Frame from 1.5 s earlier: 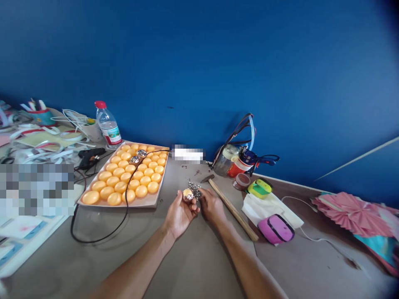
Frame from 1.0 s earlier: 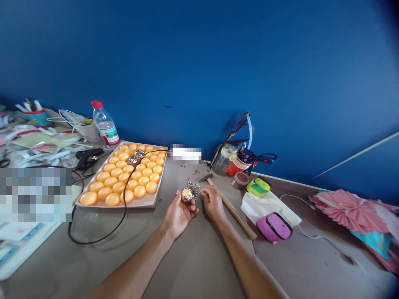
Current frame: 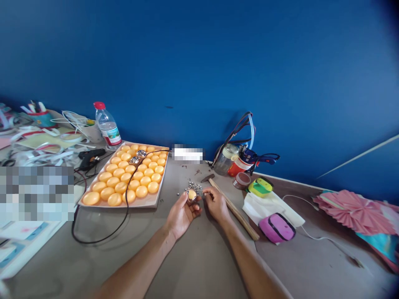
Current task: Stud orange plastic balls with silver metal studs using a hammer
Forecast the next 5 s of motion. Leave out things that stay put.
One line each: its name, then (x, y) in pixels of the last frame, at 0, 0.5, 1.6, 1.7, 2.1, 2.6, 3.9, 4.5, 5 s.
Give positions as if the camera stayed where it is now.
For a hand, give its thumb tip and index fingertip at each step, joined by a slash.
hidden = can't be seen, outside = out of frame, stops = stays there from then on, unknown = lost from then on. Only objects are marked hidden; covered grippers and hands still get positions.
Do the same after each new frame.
right hand: (207, 195)/(203, 194) (204, 194)/(202, 195) (203, 195)/(202, 193) (203, 195)/(203, 195) (198, 198)/(197, 199) (197, 200)/(197, 201) (215, 190)/(214, 186) (221, 190)/(218, 186) (216, 195)/(208, 192)

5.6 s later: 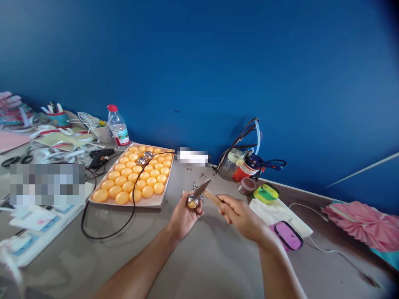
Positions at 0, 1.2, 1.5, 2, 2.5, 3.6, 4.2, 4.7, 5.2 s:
wooden-handled hammer: (229, 211) (238, 210) (238, 209) (239, 211) (236, 212) stops
left hand: (186, 192)/(195, 196) (190, 193)/(197, 199) (189, 192)/(197, 198) (193, 196)/(197, 191) (193, 194)/(201, 194) stops
right hand: (221, 205)/(218, 213) (227, 204)/(227, 214) (228, 199)/(224, 204) (225, 195)/(225, 191) (213, 199)/(207, 192) (213, 198)/(206, 193) (212, 196)/(209, 200) (214, 195)/(210, 197) (211, 195)/(208, 194)

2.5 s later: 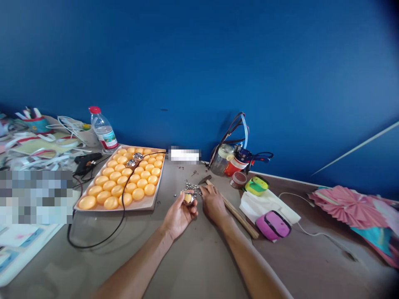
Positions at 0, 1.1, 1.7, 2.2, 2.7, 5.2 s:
right hand: (206, 196)/(200, 189) (206, 195)/(199, 191) (205, 193)/(202, 197) (207, 192)/(203, 194) (203, 192)/(201, 191) (190, 203)/(192, 206)

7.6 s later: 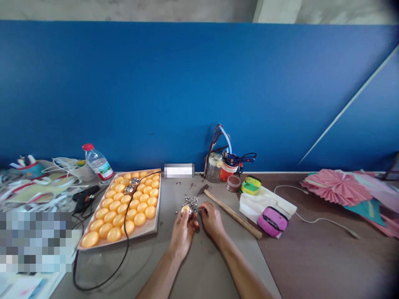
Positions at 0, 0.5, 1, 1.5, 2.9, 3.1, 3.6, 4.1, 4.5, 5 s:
wooden-handled hammer: (230, 212) (230, 212) (230, 212) (230, 212) (230, 212) (230, 212) (230, 212) (230, 212) (230, 211) (222, 208)
left hand: (188, 210)/(191, 212) (187, 209)/(190, 205) stops
right hand: (203, 210)/(198, 211) (202, 210)/(195, 207) (205, 210)/(198, 208) (207, 207)/(200, 205) (194, 212)/(196, 214) (193, 214)/(195, 216) (194, 218)/(195, 219) (199, 208)/(200, 211) (218, 206)/(217, 198) (217, 203)/(212, 198)

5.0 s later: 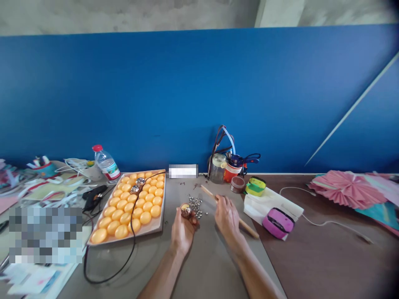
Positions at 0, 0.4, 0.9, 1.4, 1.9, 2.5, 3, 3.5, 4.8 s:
orange ball with silver studs: (185, 211) (184, 212) (184, 211) (186, 211) (186, 211) (188, 211) (189, 211) (191, 212) (193, 211)
wooden-handled hammer: (226, 208) (215, 214) (217, 214) (225, 209) (225, 208) (233, 213) stops
left hand: (181, 206)/(188, 205) (180, 206)/(187, 209) (179, 207)/(185, 205) (183, 208)/(189, 206) (188, 208)/(190, 207) stops
right hand: (221, 203)/(216, 198) (213, 209)/(208, 206) (216, 209)/(211, 205) (222, 201)/(219, 198) (221, 199)/(220, 193) (221, 203)/(218, 199) (210, 212)/(208, 216) (210, 203)/(212, 207) (198, 215)/(196, 218)

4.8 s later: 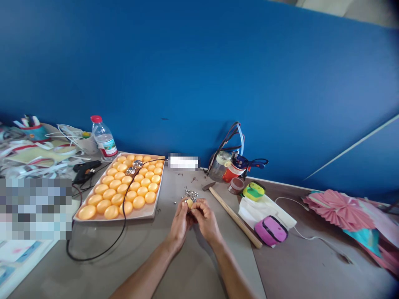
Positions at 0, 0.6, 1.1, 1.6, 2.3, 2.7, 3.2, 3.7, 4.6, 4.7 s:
orange ball with silver studs: (190, 204) (188, 205) (189, 205) (188, 203) (181, 200) (183, 201) (185, 202) stops
wooden-handled hammer: (232, 213) (232, 213) (231, 213) (231, 214) (213, 216) (215, 216) (220, 214) (231, 217) (235, 218) (235, 218)
purple case with black trim: (271, 231) (271, 231) (271, 231) (271, 231) (271, 231) (271, 231) (271, 231) (282, 239) stops
right hand: (194, 209)/(191, 212) (193, 209)/(193, 210) (215, 202)/(215, 198) (223, 204)/(221, 197) (210, 204)/(206, 211) (213, 203)/(209, 211) (219, 201)/(214, 207) (220, 198)/(224, 196) (208, 205)/(206, 197) (200, 208)/(197, 200)

